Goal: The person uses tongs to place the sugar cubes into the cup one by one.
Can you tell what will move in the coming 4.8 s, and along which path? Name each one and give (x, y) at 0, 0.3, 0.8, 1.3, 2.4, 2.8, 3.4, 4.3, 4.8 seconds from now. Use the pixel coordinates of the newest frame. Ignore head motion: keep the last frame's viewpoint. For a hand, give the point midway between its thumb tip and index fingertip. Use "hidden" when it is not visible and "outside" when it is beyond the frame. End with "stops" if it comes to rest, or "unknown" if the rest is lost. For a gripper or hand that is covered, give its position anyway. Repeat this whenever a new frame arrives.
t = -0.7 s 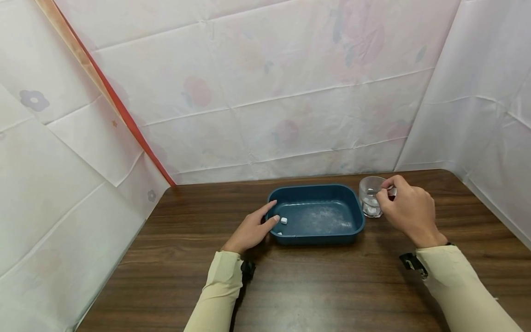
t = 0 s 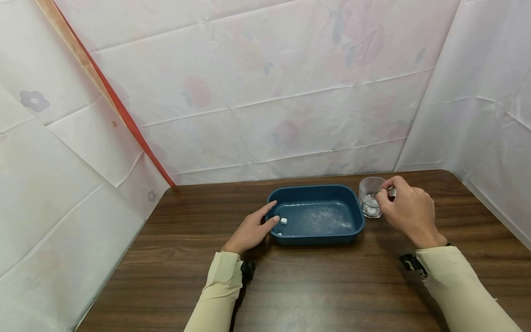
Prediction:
small metal tongs: (381, 193) (380, 192) (379, 188) (368, 191) (336, 209) (323, 216) (313, 220) (301, 221) (300, 223)
right hand: (381, 191) (381, 189) (381, 187) (372, 190) (336, 210) (322, 218) (310, 222) (298, 225) (296, 226)

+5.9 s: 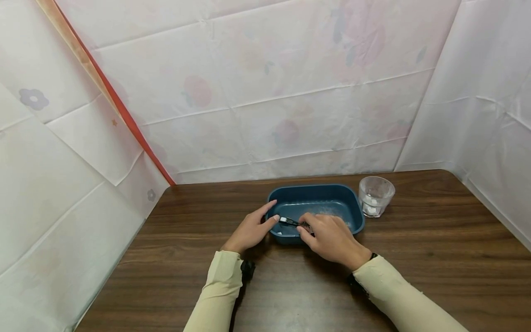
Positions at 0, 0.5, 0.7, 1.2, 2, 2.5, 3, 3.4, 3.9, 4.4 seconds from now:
small metal tongs: (298, 224) (298, 224) (298, 224) (302, 222) (312, 217) (320, 214) (327, 212) (332, 210) (338, 203) (344, 197)
white sugar cube: (283, 219) (284, 219) (284, 219) (289, 216) (298, 212) (307, 209) (314, 206) (318, 203) (324, 198) (329, 192)
right hand: (292, 228) (292, 229) (292, 229) (297, 226) (308, 222) (317, 219) (324, 216) (330, 212) (337, 206) (345, 199)

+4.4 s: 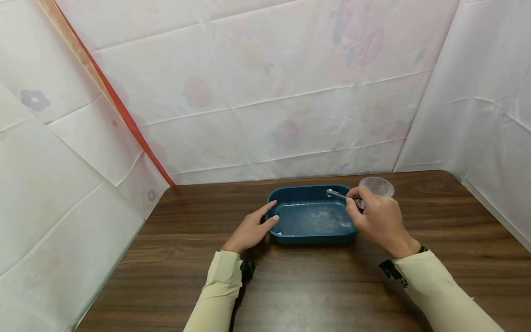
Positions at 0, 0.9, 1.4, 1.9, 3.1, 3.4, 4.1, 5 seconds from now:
small metal tongs: (344, 197) (371, 185) (377, 185) stops
white sugar cube: (329, 192) (357, 178) (363, 180) (365, 186) (367, 192) (367, 193) hidden hidden
right hand: (345, 199) (374, 184) (380, 184) (378, 186) (374, 189) (374, 190) (376, 189) (379, 187)

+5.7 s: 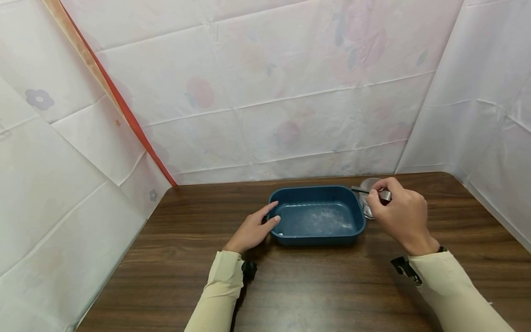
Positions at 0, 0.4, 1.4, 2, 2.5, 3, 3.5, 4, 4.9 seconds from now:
small metal tongs: (369, 192) (365, 193) (350, 203) (340, 213) (331, 220) (322, 225) (316, 229) (306, 233) (301, 236)
right hand: (372, 192) (367, 193) (349, 203) (339, 211) (329, 220) (321, 227) (314, 232) (306, 237) (299, 240)

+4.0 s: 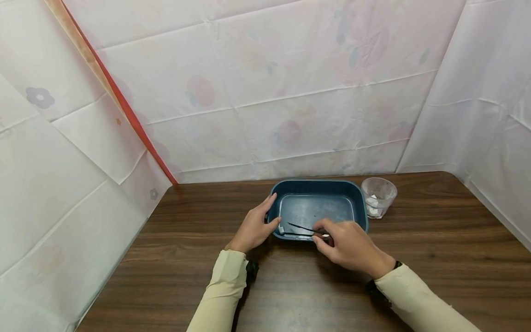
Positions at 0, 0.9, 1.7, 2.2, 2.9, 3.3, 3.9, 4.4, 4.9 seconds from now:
small metal tongs: (307, 232) (302, 235) (302, 235) (303, 235) (304, 234) (306, 235) (308, 231) (312, 227) (322, 221)
white sugar cube: (281, 230) (281, 230) (283, 231) (285, 231) (285, 230) (287, 230) (289, 228) (294, 220) (304, 214)
right hand: (307, 237) (300, 240) (302, 240) (302, 240) (302, 239) (302, 239) (305, 237) (311, 232) (321, 227)

